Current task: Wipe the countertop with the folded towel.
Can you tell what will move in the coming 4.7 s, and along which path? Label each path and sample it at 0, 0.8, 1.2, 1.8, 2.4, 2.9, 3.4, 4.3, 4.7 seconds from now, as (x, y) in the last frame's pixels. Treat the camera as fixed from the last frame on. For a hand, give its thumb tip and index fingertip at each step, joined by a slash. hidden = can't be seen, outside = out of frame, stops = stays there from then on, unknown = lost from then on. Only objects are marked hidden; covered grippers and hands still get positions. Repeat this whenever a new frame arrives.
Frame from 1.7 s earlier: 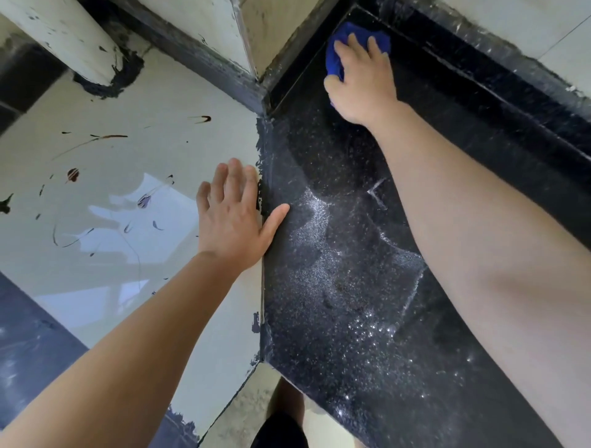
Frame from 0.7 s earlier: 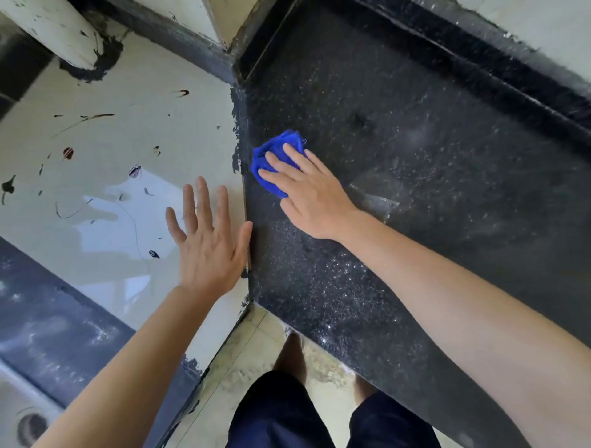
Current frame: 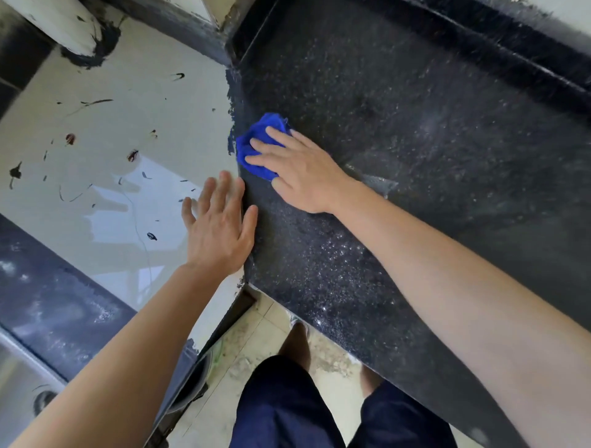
blue folded towel: (264, 147) (329, 189) (452, 180) (563, 234) outside (426, 296) outside (418, 350) (368, 302)
left hand: (251, 206)/(240, 179) (243, 208)/(238, 185) (249, 210)/(238, 183) (322, 328)/(297, 290) (372, 352)/(340, 307) (371, 353)/(339, 306) (372, 355)/(343, 310) (304, 350)/(291, 308) (257, 321)/(239, 283)
right hand: (278, 177)/(252, 155) (342, 222)/(321, 196) (428, 213)/(429, 181) (521, 260)/(541, 221) (567, 309)/(569, 259) (433, 341)/(412, 298) (569, 376)/(573, 331) (380, 378)/(397, 339) (374, 335)/(374, 293)

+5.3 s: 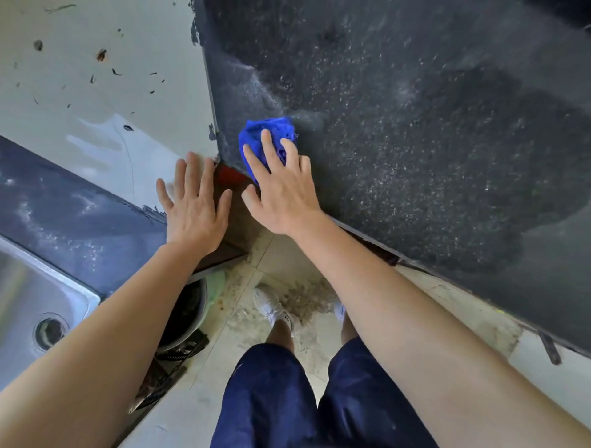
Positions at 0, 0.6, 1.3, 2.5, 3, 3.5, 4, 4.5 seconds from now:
blue folded towel: (267, 146) (362, 116) (294, 35) (277, 138) (265, 161) (270, 77) (371, 176) (220, 114)
left hand: (225, 191)/(207, 160) (211, 171)/(189, 142) (198, 170)/(183, 143) (198, 170)/(184, 144) (199, 170)/(183, 145) (198, 170)/(183, 143) (197, 171)/(184, 144) (143, 179)/(132, 157)
right hand: (250, 184)/(254, 145) (349, 138)/(365, 98) (278, 50)/(299, 16) (287, 151)/(272, 131) (273, 182)/(257, 158) (262, 101)/(269, 74) (359, 197)/(375, 165) (205, 135)/(221, 101)

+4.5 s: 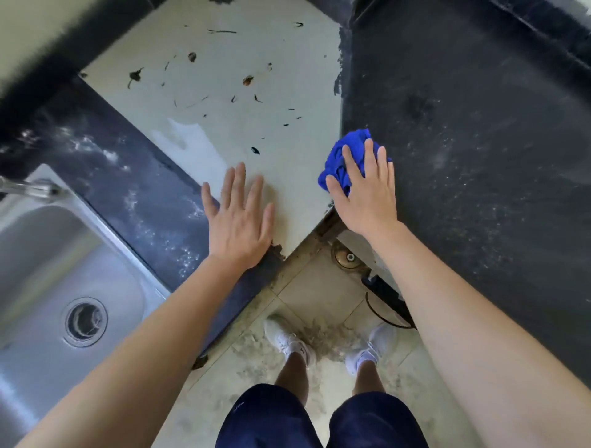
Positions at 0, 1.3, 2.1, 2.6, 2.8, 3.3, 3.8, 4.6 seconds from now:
blue folded towel: (349, 163) (322, 144) (271, 174) (230, 110) (269, 108) (213, 103) (223, 50) (220, 51)
left hand: (267, 204)/(255, 179) (188, 167)/(174, 144) (185, 158)/(161, 134) (183, 133)/(147, 116) (179, 132)/(147, 116) (175, 134)/(148, 118) (175, 135)/(148, 119) (180, 136)/(148, 119)
right hand: (331, 178)/(350, 150) (312, 163)/(326, 129) (272, 197)/(262, 164) (225, 136)/(223, 104) (271, 129)/(263, 99) (212, 129)/(208, 97) (212, 70)/(226, 44) (220, 67)/(215, 43)

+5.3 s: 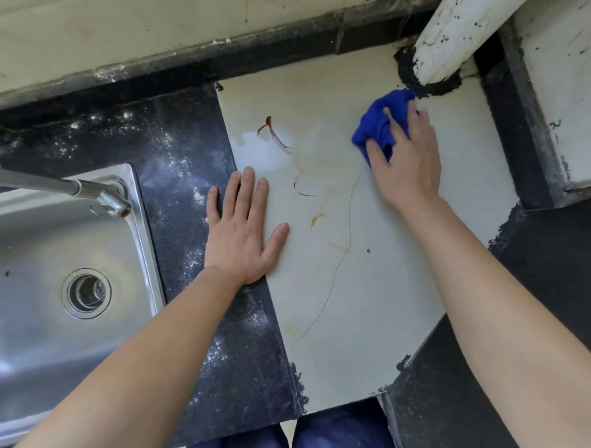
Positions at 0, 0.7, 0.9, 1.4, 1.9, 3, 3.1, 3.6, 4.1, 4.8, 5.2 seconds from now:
blue folded towel: (385, 126) (360, 128) (250, 140) (324, 162) (366, 180) (296, 364) (307, 347) (247, 388) (196, 284) (172, 267) (221, 391)
left hand: (282, 222)/(259, 179) (260, 256)/(245, 226) (265, 276)/(250, 245) (268, 276)/(251, 244) (268, 276)/(250, 243) (264, 279)/(250, 244) (246, 295)/(235, 260) (160, 374)/(143, 336) (161, 368)/(151, 334) (161, 369)/(150, 334) (159, 374)/(146, 340)
right hand: (370, 139)/(388, 110) (339, 143)/(360, 112) (244, 168)/(245, 129) (310, 184)/(325, 147) (354, 208)/(371, 162) (291, 401)/(284, 357) (304, 378)/(299, 333) (230, 422)/(246, 374) (179, 309)/(195, 265) (166, 293)/(161, 253) (219, 426)/(214, 381)

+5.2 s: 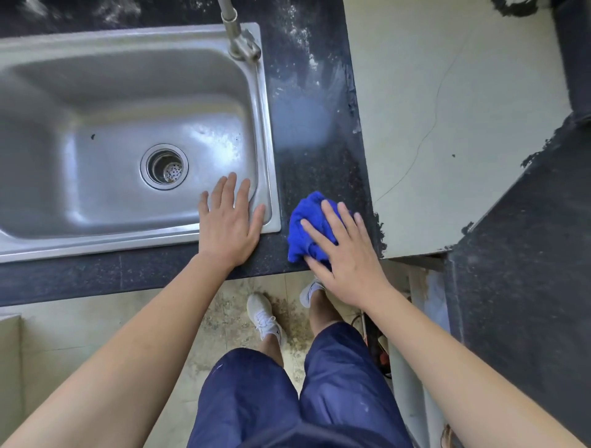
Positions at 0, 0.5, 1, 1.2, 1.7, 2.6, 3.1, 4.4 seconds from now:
blue folded towel: (314, 228) (309, 227) (299, 227) (359, 185) (358, 163) (351, 115) (282, 39) outside
left hand: (260, 208)/(244, 187) (249, 263)/(233, 235) (250, 270)/(232, 241) (256, 267)/(234, 238) (279, 172)/(254, 146) (291, 138)/(265, 115) (278, 138)/(256, 118) (284, 107)/(253, 85)
right hand: (310, 256)/(307, 221) (303, 253)/(304, 217) (294, 252)/(294, 216) (351, 201)/(364, 169) (350, 183)/(356, 152) (347, 138)/(345, 105) (277, 59)/(277, 23) (336, 3)/outside

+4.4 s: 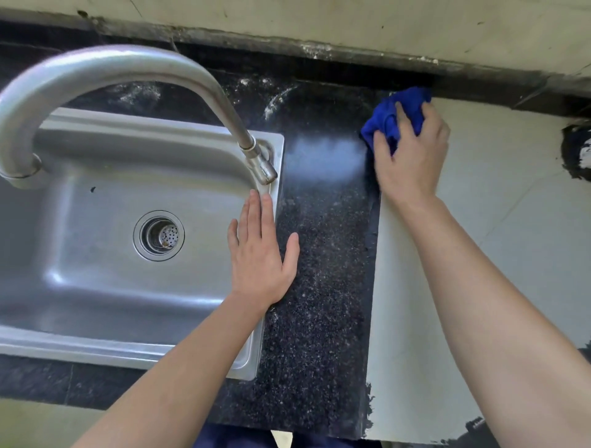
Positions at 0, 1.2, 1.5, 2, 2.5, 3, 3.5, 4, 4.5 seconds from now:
blue folded towel: (395, 120) (361, 182) (295, 243) (360, 238) (304, 406) (289, 409) (270, 401) (209, 399) (233, 411)
left hand: (292, 234)/(264, 198) (258, 264)/(247, 227) (220, 319)/(206, 284) (229, 329)/(214, 294) (222, 339)/(212, 299) (199, 416)/(191, 368) (160, 415)/(142, 371) (83, 431)/(59, 393) (41, 419)/(25, 378)
right hand: (377, 132)/(400, 113) (359, 206)/(354, 175) (294, 275)/(289, 241) (352, 266)/(362, 234) (273, 441)/(289, 380) (263, 434)/(277, 395) (227, 419)/(258, 372) (167, 413)/(206, 371) (202, 426)/(235, 382)

